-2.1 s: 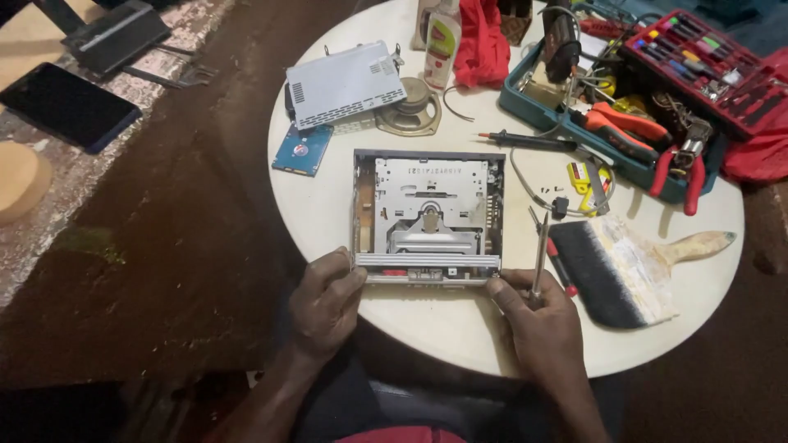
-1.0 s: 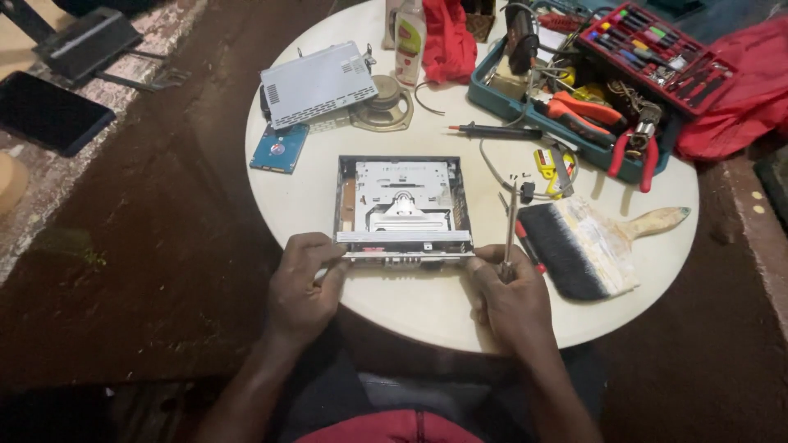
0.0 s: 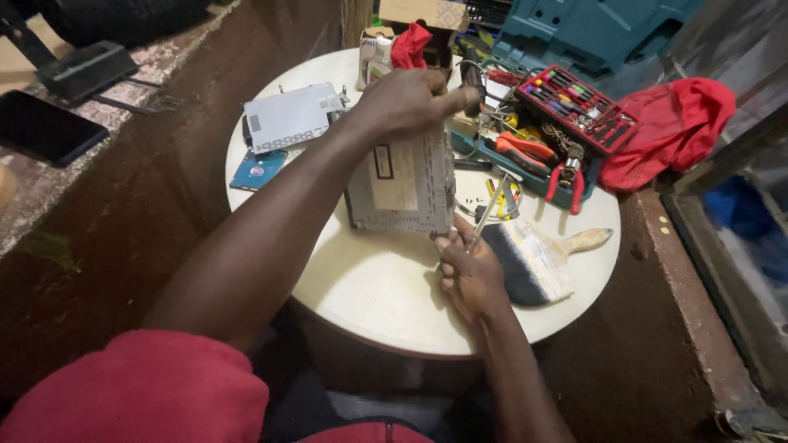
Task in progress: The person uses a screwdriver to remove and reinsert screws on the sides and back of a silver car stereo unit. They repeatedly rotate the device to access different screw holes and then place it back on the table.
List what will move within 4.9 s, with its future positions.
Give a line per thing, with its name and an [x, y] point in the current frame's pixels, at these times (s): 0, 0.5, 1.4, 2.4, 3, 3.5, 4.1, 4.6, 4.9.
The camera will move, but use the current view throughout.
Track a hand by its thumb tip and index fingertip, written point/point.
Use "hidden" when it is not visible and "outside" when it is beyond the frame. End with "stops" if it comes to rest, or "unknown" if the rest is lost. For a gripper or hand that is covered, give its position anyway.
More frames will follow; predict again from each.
silver car stereo unit: [401, 175] [403, 173] [398, 183] [386, 191] [384, 213] [378, 216] [372, 222] stops
long metal screwdriver: [485, 215] [485, 218] [485, 219] [471, 250] [483, 221] [474, 217] [504, 255] [487, 244] [479, 242]
left hand: [475, 92]/[437, 114] [450, 80]/[437, 101] [429, 90]/[446, 102] [376, 121]/[419, 111] [315, 165]/[327, 149] [308, 179]/[322, 171] [299, 186]/[313, 181] stops
right hand: [438, 244]/[446, 215] [439, 238]/[441, 216] [441, 243]/[451, 212] [421, 274]/[442, 241] [441, 250]/[461, 199] [444, 252]/[463, 202] [547, 277]/[521, 249] [522, 258]/[484, 242] [537, 255]/[530, 278]

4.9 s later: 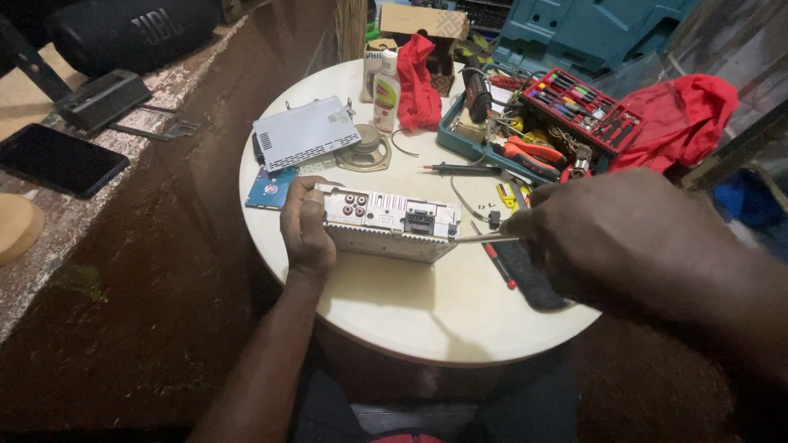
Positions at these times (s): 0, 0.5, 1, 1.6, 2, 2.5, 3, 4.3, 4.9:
silver car stereo unit: [389, 225] [396, 214] [393, 204] [396, 202] [393, 204] [395, 207] [389, 211] [391, 213] [401, 208]
long metal screwdriver: [495, 239] [489, 246] [492, 228] [502, 244] [480, 231] [472, 217] [456, 207] [495, 218] [497, 243]
left hand: [314, 195]/[330, 189] [319, 194]/[332, 190] [324, 195]/[338, 184] [327, 198]/[346, 185] [327, 206]/[344, 191] [327, 208]/[344, 193] [323, 210]/[343, 197] [323, 213]/[340, 201] [328, 207]/[348, 197]
right hand: [554, 248]/[548, 271] [519, 316]/[508, 260] [528, 278]/[512, 251] [525, 290]/[519, 240] [520, 261]/[497, 231] [526, 241]/[530, 241] [499, 188]/[492, 210] [537, 218]/[529, 236] [523, 287]/[514, 248]

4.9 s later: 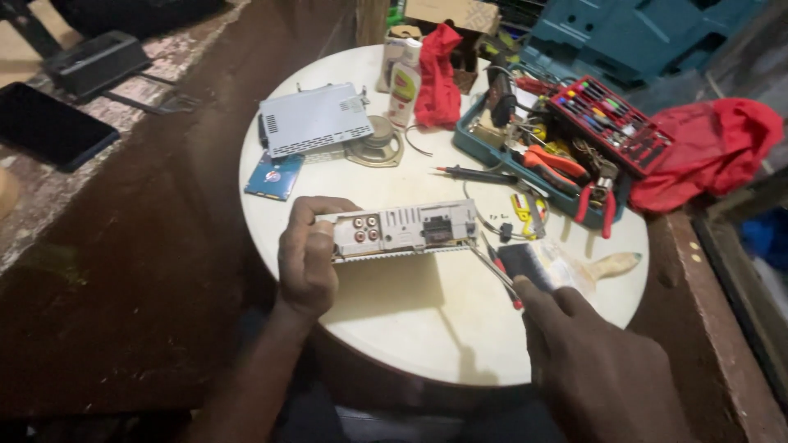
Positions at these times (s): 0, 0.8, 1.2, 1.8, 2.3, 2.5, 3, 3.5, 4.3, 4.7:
silver car stereo unit: [401, 230] [401, 241] [402, 243] [401, 245] [401, 245] [403, 246] [401, 248] [408, 247] [416, 237] [420, 226]
long metal screwdriver: [500, 276] [435, 284] [428, 269] [430, 274] [426, 270] [429, 268] [425, 269] [423, 291] [410, 284] [411, 275]
left hand: [324, 224]/[346, 212] [329, 237]/[360, 223] [327, 241]/[359, 224] [328, 242]/[359, 227] [328, 242]/[361, 227] [332, 243]/[362, 228] [328, 249]/[360, 230] [329, 237]/[362, 228] [340, 239]/[356, 225] [348, 226]/[360, 216]
right hand: [523, 328]/[518, 282] [489, 322]/[447, 283] [488, 283]/[443, 269] [492, 289]/[446, 267] [501, 278]/[456, 285] [508, 292]/[497, 299] [464, 273]/[480, 286] [465, 356]/[442, 295] [457, 315]/[426, 290] [459, 307]/[429, 279]

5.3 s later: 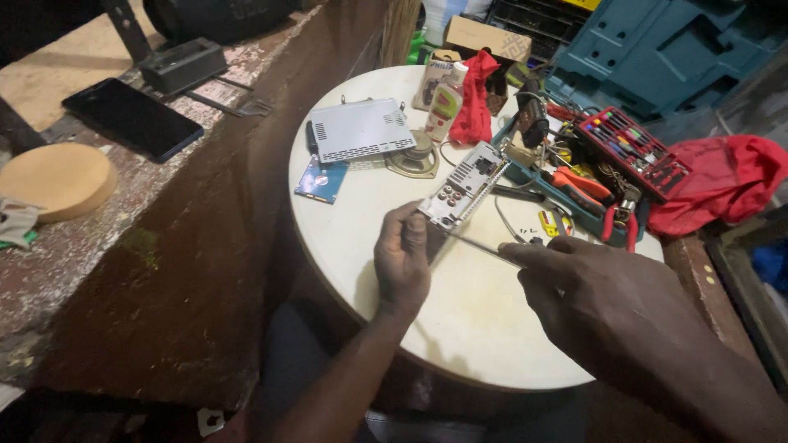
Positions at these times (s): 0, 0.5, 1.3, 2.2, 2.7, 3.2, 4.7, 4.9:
silver car stereo unit: [461, 197] [468, 200] [467, 202] [468, 209] [481, 210] [492, 243] [477, 235] [476, 232]
long metal screwdriver: [488, 250] [512, 256] [511, 234] [485, 275] [492, 282] [530, 308] [518, 287] [524, 288]
left hand: [417, 221]/[419, 206] [429, 229]/[430, 212] [424, 225]/[429, 219] [416, 220]/[421, 221] [451, 221]/[439, 232] [441, 251]/[434, 253] [414, 222]/[412, 237] [412, 218]/[410, 234]
right hand: [531, 278]/[500, 252] [544, 284]/[524, 257] [551, 226]/[517, 225] [510, 324]/[500, 288] [516, 333]/[512, 293] [551, 352]/[545, 313] [545, 310]/[533, 288] [546, 315]/[534, 289]

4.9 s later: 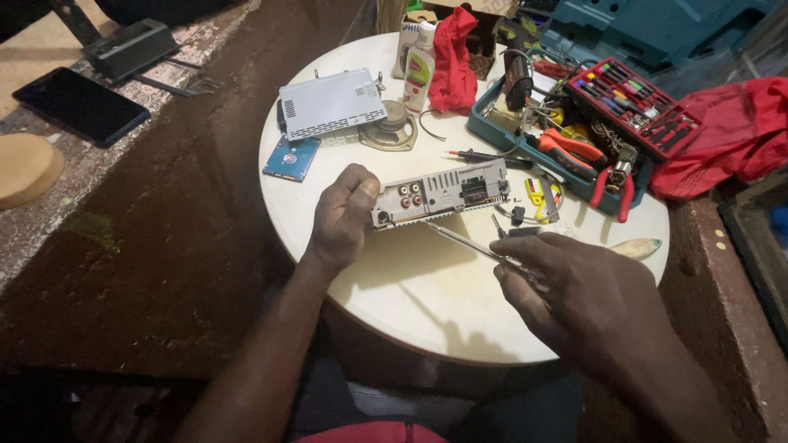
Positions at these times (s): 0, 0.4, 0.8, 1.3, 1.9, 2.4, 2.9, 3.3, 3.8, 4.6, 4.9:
silver car stereo unit: [438, 196] [437, 197] [436, 196] [440, 211] [426, 238] [427, 240] [441, 262] [443, 256] [451, 235] [442, 166] [436, 154]
long metal screwdriver: [483, 250] [478, 243] [473, 240] [478, 270] [505, 258] [535, 257] [540, 344] [519, 321] [496, 294] [492, 157] [495, 130]
left hand: [370, 185]/[372, 202] [370, 187]/[370, 204] [368, 185]/[371, 202] [393, 223]/[382, 222] [406, 307]/[384, 297] [400, 309]/[388, 290] [393, 307]/[387, 287] [403, 291]/[395, 280] [403, 269]/[400, 249] [402, 162]/[398, 153] [395, 133]/[392, 125]
right hand: [503, 277]/[495, 251] [504, 267]/[490, 243] [499, 261]/[490, 240] [507, 302]/[497, 277] [495, 292]/[499, 276] [503, 279]/[508, 267] [510, 348]/[509, 319] [501, 336]/[493, 313] [486, 293]/[491, 286] [485, 181]/[496, 169] [485, 156]/[494, 149]

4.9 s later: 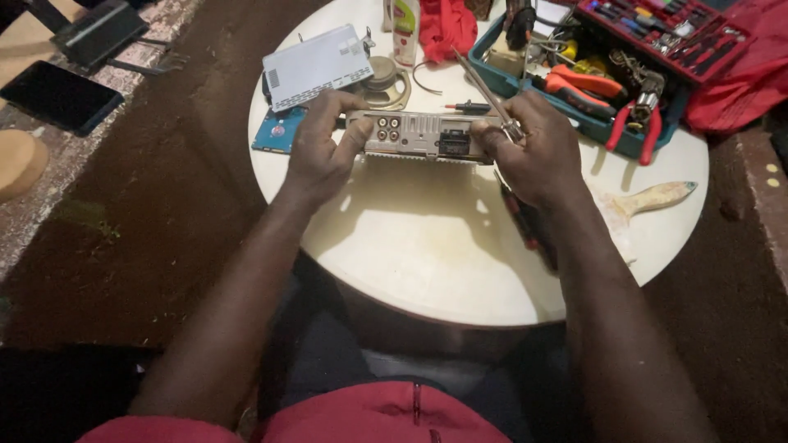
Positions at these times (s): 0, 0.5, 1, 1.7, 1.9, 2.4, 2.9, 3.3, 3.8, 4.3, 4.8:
silver car stereo unit: [421, 137] [421, 128] [420, 117] [421, 121] [414, 121] [422, 119] [429, 120] [432, 124] [432, 122] [439, 118] [437, 114]
long metal screwdriver: [491, 98] [496, 81] [485, 88] [459, 131] [437, 122] [441, 144] [448, 150] [450, 137] [495, 140] [465, 162] [444, 187]
left hand: [368, 117]/[365, 108] [360, 111]/[373, 99] [359, 85]/[374, 86] [353, 96]/[370, 93] [354, 93]/[371, 94] [357, 89]/[377, 84] [361, 95]/[379, 84] [366, 102]/[378, 95] [364, 99]/[383, 87] [367, 81]/[384, 67] [378, 45]/[403, 53]
right hand: [481, 132]/[492, 123] [483, 123]/[486, 119] [484, 118]/[510, 101] [506, 135]/[520, 162] [499, 96]/[531, 117] [482, 171]/[487, 181] [482, 174]/[484, 184] [513, 148]/[504, 171] [524, 147]/[519, 146] [495, 193]/[493, 176] [472, 219]/[468, 195]

